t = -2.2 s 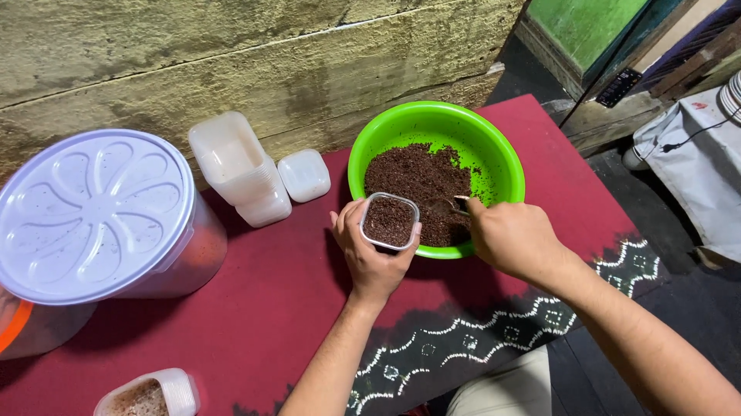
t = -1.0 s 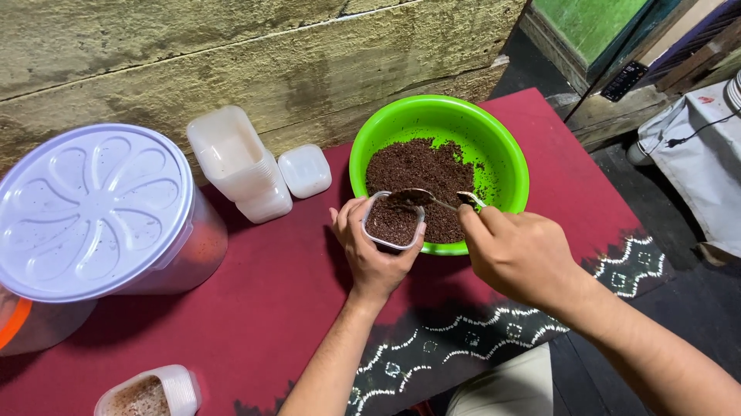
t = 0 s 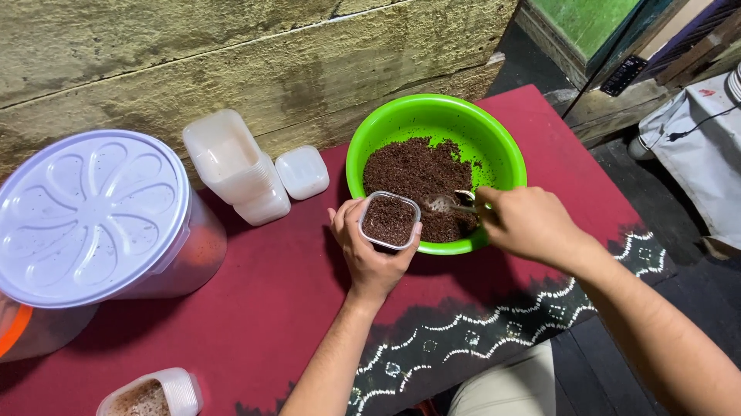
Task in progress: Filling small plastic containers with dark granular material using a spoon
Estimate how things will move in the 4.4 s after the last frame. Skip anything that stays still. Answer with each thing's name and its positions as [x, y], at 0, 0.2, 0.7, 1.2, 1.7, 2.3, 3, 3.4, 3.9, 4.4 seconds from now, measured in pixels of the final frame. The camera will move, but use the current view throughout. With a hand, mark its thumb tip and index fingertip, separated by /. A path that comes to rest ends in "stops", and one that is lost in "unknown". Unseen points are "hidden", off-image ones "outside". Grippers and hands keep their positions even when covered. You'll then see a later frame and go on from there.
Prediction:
small clear square container of dark granules: [389, 221] [391, 221] [401, 229] [404, 236] [405, 232] [401, 228] [402, 229] [398, 226] [379, 244] [332, 281]
metal spoon: [465, 209] [476, 199] [452, 200] [449, 213] [473, 179] [472, 204] [444, 205] [463, 189] [488, 173] [464, 204]
left hand: [420, 227]/[371, 202] [423, 227]/[373, 202] [435, 250]/[391, 210] [438, 258]/[400, 214] [437, 251]/[393, 210] [432, 242]/[384, 208] [434, 242]/[385, 207] [428, 238]/[380, 207] [412, 268]/[361, 225] [375, 310]/[324, 259]
right hand: [487, 218]/[485, 203] [497, 199]/[489, 192] [479, 206]/[473, 204] [485, 212]/[468, 210] [506, 187]/[495, 179] [496, 210]/[493, 200] [479, 217]/[473, 219] [496, 201]/[479, 183] [508, 175]/[501, 174] [501, 194]/[483, 202]

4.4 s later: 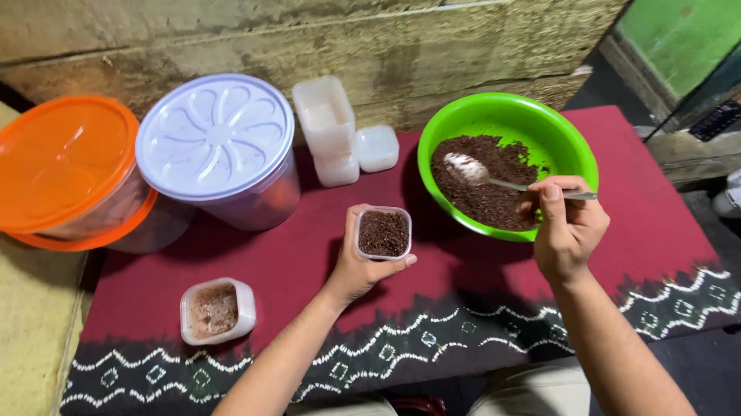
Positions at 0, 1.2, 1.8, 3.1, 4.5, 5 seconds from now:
small clear square container of dark granules: [383, 233] [377, 259] [377, 260] [380, 260] [384, 263] [378, 260]
metal spoon: [516, 187] [431, 239] [424, 253] [423, 260] [434, 251] [422, 273]
left hand: [415, 266]/[380, 214] [380, 293]/[388, 239] [385, 293]/[384, 243] stops
right hand: [553, 182]/[534, 190] [466, 224]/[459, 231] [450, 245]/[448, 250] [441, 263]/[445, 269] [453, 265]/[455, 280] [435, 298]/[446, 297]

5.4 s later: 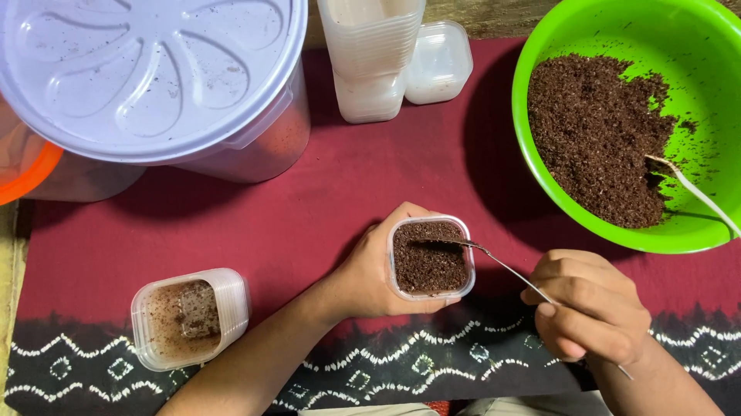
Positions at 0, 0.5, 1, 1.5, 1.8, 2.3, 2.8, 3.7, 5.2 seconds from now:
small clear square container of dark granules: [431, 258] [428, 255] [433, 261] [436, 260] [437, 261] [443, 264] [450, 264] [435, 251] [593, 176]
metal spoon: [519, 276] [501, 298] [520, 261] [515, 270] [514, 260] [517, 256] [635, 224] [680, 158] outside
left hand: [446, 304]/[445, 232] [444, 303]/[443, 231] [444, 306]/[446, 233] [452, 304]/[450, 232] [451, 303]/[449, 231] [456, 305]/[454, 234] [465, 299]/[457, 225] [461, 288]/[446, 219] [622, 230]/[596, 135]
right hand: [563, 343]/[547, 313] [539, 375]/[543, 344] [574, 261]/[560, 269] [560, 274]/[547, 279] [558, 256]/[545, 266] [557, 250]/[547, 258] outside/[713, 234] [721, 147]/[681, 154] outside

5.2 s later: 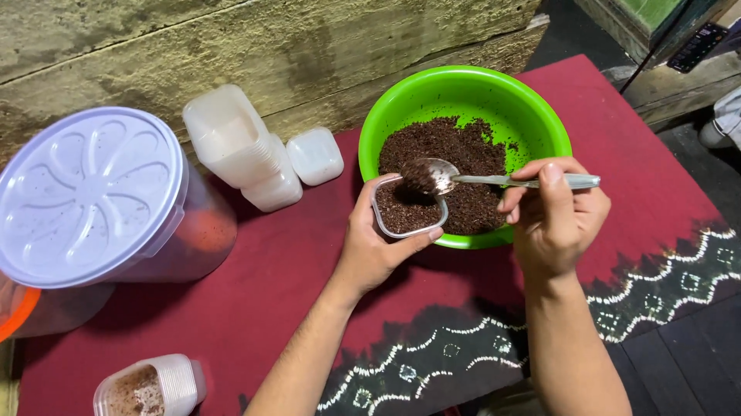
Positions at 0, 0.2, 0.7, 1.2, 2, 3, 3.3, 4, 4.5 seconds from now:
small clear square container of dark granules: [409, 208] [403, 215] [353, 264] [335, 314] [336, 314] [341, 322] [339, 321] [325, 302] [318, 296]
metal spoon: [498, 180] [474, 193] [409, 250] [374, 282] [383, 283] [389, 283] [385, 287] [375, 282] [380, 292]
left hand: [439, 239]/[404, 180] [437, 251]/[409, 188] [384, 312]/[366, 236] [346, 355]/[345, 284] [345, 351]/[346, 286] [348, 362]/[352, 298] [346, 360]/[351, 297] [345, 339]/[332, 275] [344, 330]/[320, 268]
right hand: [554, 165]/[523, 175] [531, 178]/[501, 186] [463, 264]/[428, 260] [425, 270]/[398, 278] [403, 268]/[403, 270] [414, 261]/[411, 271] [407, 269]/[406, 273] [400, 285]/[392, 271] [411, 303]/[415, 296]

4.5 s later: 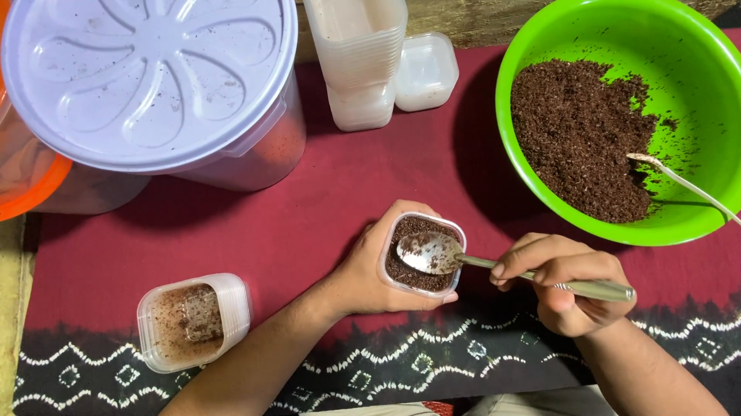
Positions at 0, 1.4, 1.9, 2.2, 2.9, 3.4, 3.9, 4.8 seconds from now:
small clear square container of dark granules: [423, 254] [433, 249] [433, 244] [433, 243] [438, 252] [435, 257] [428, 260] [428, 270]
left hand: [446, 299]/[435, 223] [446, 285]/[430, 210] [432, 284]/[423, 204] [434, 285]/[428, 210] [437, 290]/[440, 218] [427, 296]/[429, 225] [422, 298]/[434, 233] [439, 311]/[426, 234]
right hand: [555, 293]/[550, 283] [528, 298]/[531, 284] [534, 303]/[535, 284] [527, 296]/[530, 278] [523, 309]/[529, 288] [521, 298]/[527, 285] [532, 289]/[525, 283] [547, 300]/[537, 288]

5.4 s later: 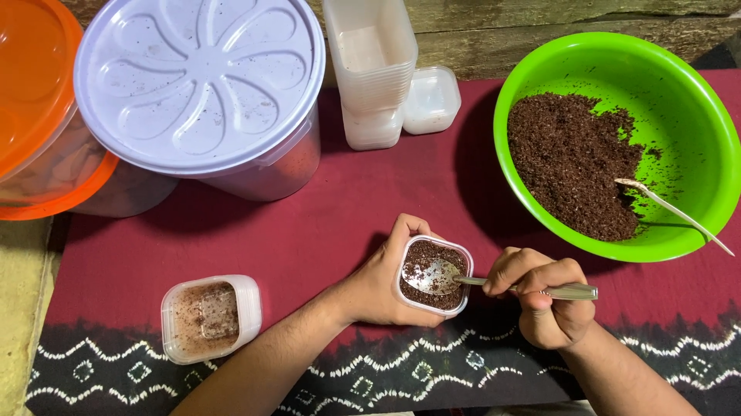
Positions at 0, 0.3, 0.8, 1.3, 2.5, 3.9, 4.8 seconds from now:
small clear square container of dark granules: [434, 275] [432, 272] [433, 271] [436, 264] [440, 269] [439, 263] [450, 259]
metal spoon: [492, 283] [496, 289] [502, 290] [497, 273] [503, 265] [501, 264] [511, 272]
left hand: [438, 316]/[427, 240] [438, 315]/[426, 236] [439, 313]/[424, 235] [454, 309]/[422, 235] [460, 317]/[428, 241] [463, 307]/[435, 233] [459, 308]/[454, 223]
right hand: [532, 297]/[529, 287] [546, 302]/[537, 294] [552, 304]/[542, 293] [548, 298]/[532, 284] [557, 284]/[538, 273] [549, 282]/[534, 272] [556, 297]/[537, 282]

